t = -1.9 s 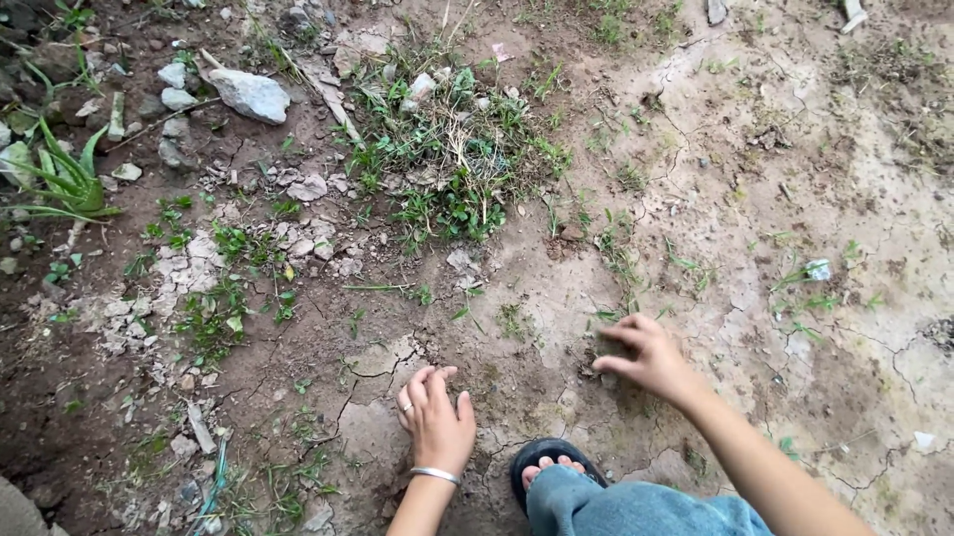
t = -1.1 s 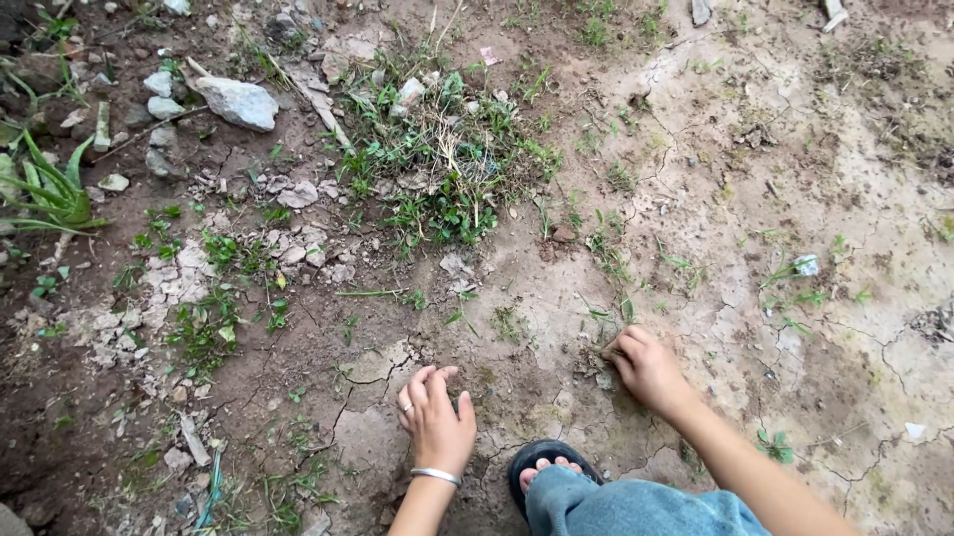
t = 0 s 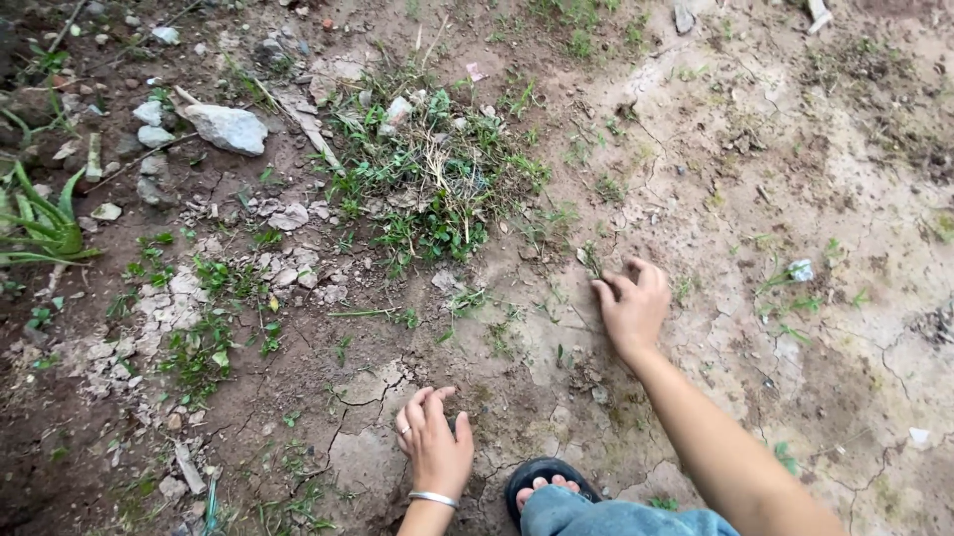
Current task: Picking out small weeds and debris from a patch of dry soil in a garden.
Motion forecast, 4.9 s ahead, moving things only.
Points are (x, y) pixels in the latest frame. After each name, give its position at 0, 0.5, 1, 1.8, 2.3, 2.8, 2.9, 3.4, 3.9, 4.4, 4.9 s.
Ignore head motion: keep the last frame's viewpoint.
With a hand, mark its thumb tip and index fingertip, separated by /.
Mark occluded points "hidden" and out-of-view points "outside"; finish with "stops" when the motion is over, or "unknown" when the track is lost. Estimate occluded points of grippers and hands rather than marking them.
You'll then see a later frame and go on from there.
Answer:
left hand: (464, 418)/(455, 394) (464, 420)/(456, 396) (453, 429)/(443, 398) (408, 266)/(411, 244) (581, 277)/(590, 259) (622, 323)/(616, 310) (628, 303)/(619, 295) (583, 243)/(596, 211) (590, 232)/(588, 220) (622, 190)/(628, 172) (600, 173)/(599, 173)
right hand: (555, 319)/(556, 274) (564, 265)/(571, 229) (593, 252)/(598, 250) (603, 266)/(614, 275) (700, 328)/(689, 306) (688, 297)/(707, 272) (685, 287)/(704, 264) (705, 280)/(702, 281) (675, 269)/(675, 271) (638, 242)/(660, 219) (631, 248)/(658, 226)

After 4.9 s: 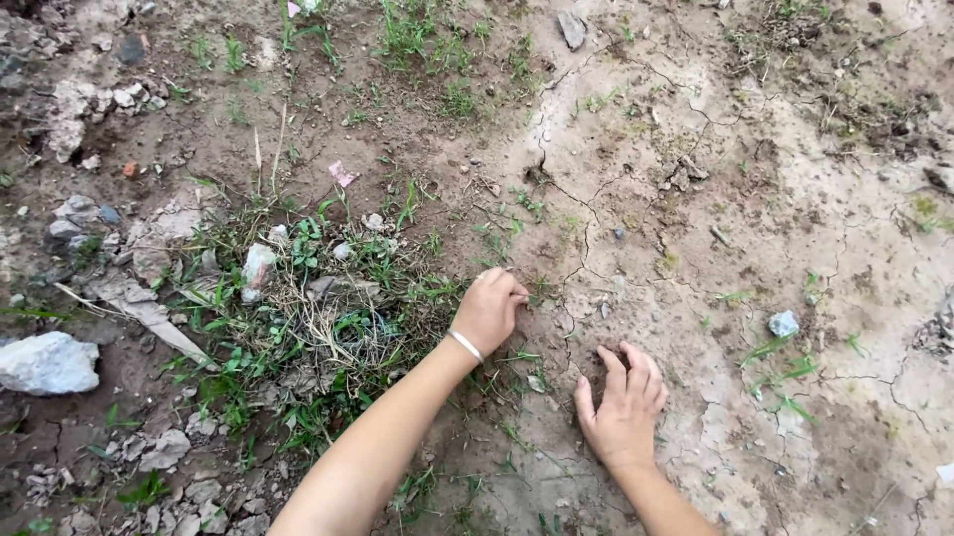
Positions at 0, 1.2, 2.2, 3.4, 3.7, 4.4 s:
left hand: (520, 295)/(520, 297) (544, 291)/(536, 292) (459, 252)/(459, 260) (504, 270)/(492, 247) (494, 270)/(491, 276) (530, 351)/(523, 355)

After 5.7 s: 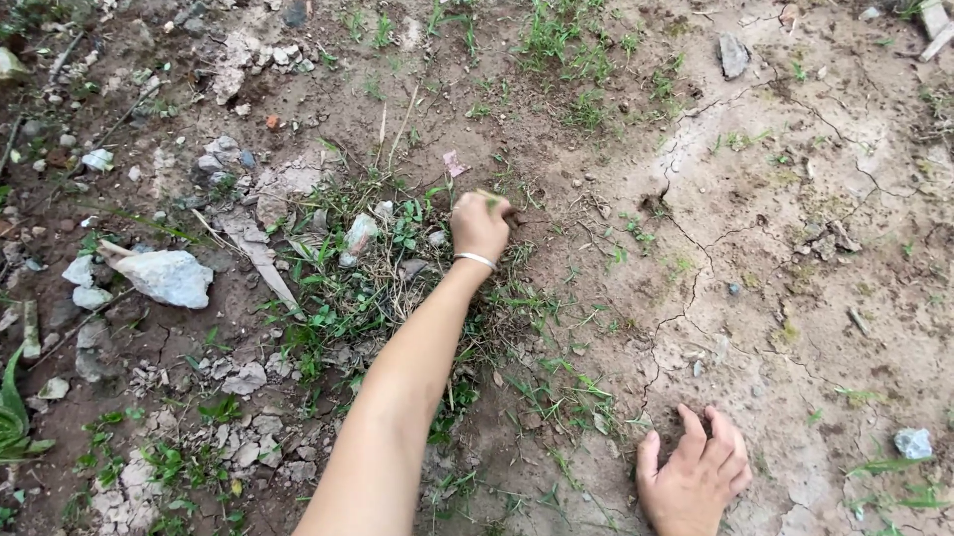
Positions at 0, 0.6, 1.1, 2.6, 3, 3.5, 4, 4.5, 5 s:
long-bladed grass weed: (493, 203) (510, 238) stops
left hand: (501, 203)/(498, 211) (491, 212)/(480, 197) (431, 182)/(414, 174) (499, 160)/(494, 161) (504, 192)/(487, 175) (484, 171)/(481, 179) (507, 186)/(504, 184) (507, 182)/(507, 191) (523, 197)/(517, 203)

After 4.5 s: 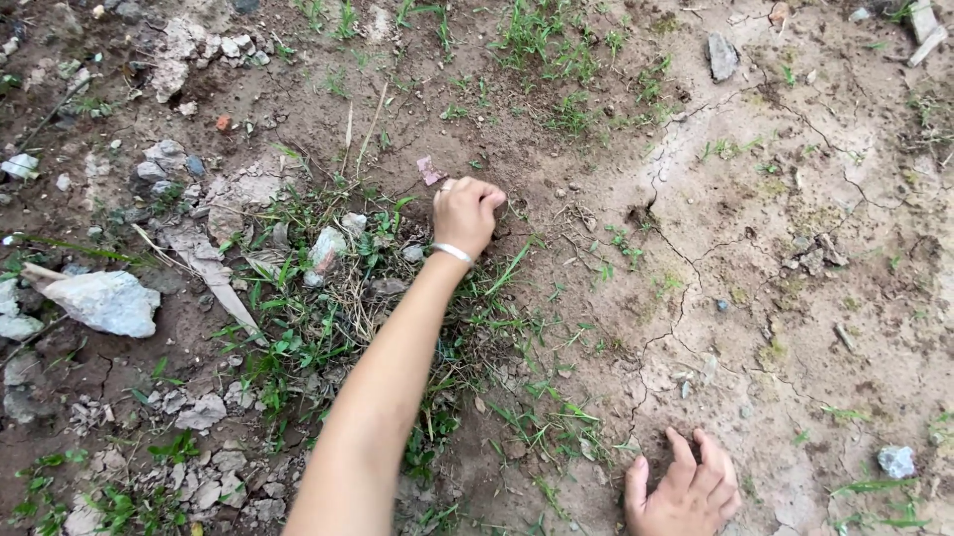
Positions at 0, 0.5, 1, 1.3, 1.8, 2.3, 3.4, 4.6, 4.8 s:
left hand: (494, 195)/(495, 204) (512, 212)/(505, 218) (521, 211)/(518, 218) (543, 218)/(536, 214) (540, 246)/(536, 228) (566, 254)/(556, 230) (559, 239)/(555, 249) (555, 224)/(563, 228) (539, 198)/(542, 200)

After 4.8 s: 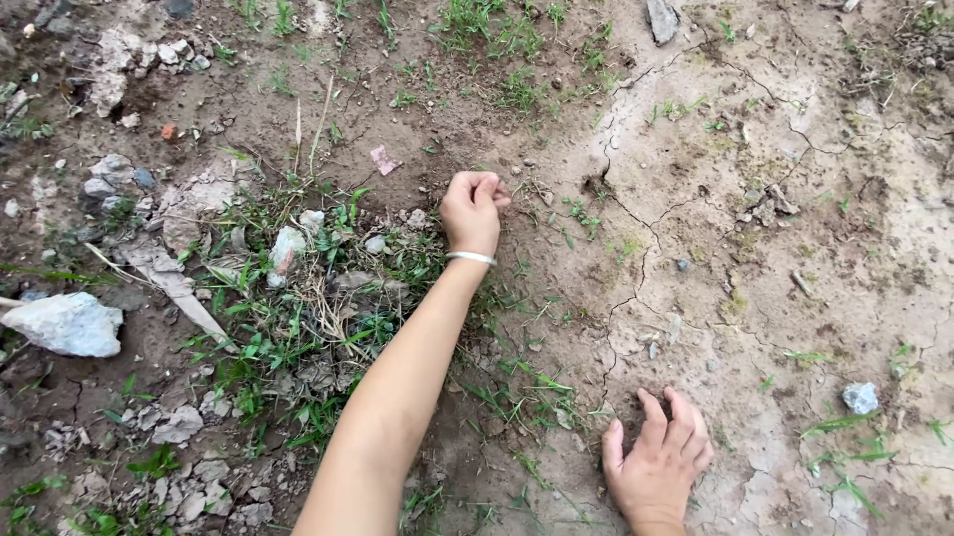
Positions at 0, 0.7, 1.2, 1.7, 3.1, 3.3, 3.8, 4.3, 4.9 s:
left hand: (491, 182)/(495, 183) (529, 213)/(521, 214) (534, 229)/(528, 241) (481, 239)/(480, 228) (565, 196)/(567, 207) (537, 145)/(531, 138) (599, 190)/(595, 197) (622, 261)/(615, 267) (617, 249)/(603, 252)
right hand: (614, 427)/(646, 393) (614, 429)/(647, 395) (613, 429)/(646, 396) (616, 435)/(650, 401) (613, 431)/(647, 398) (614, 431)/(649, 397) (611, 428)/(647, 395) (611, 426)/(648, 395) (778, 430)/(822, 431)

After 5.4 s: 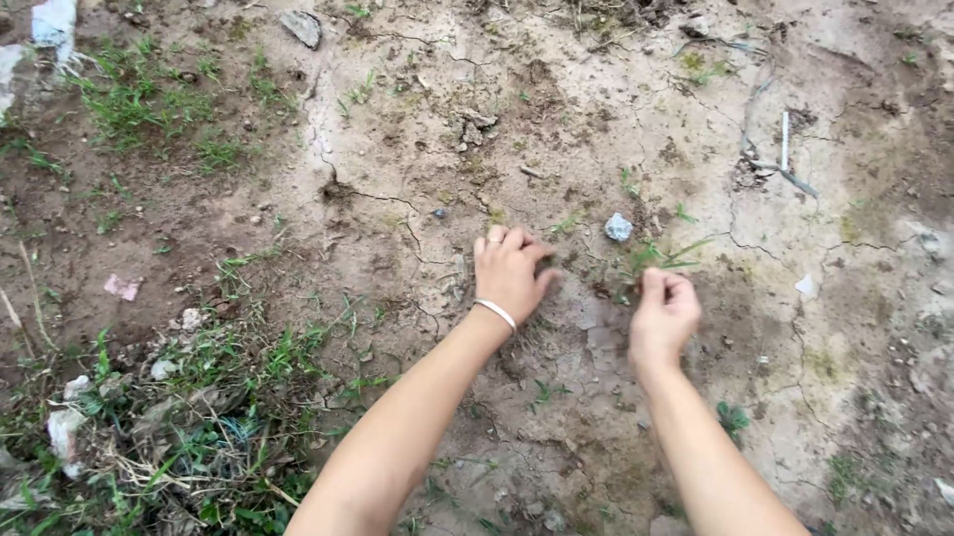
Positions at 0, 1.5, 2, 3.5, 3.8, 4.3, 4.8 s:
left hand: (553, 273)/(546, 258) (539, 309)/(520, 293) stops
right hand: (645, 272)/(645, 278) (647, 283)/(648, 289) (631, 291)/(632, 296) (671, 211)/(681, 217) (629, 192)/(644, 182) (607, 200)/(607, 199) (595, 202)/(598, 207)

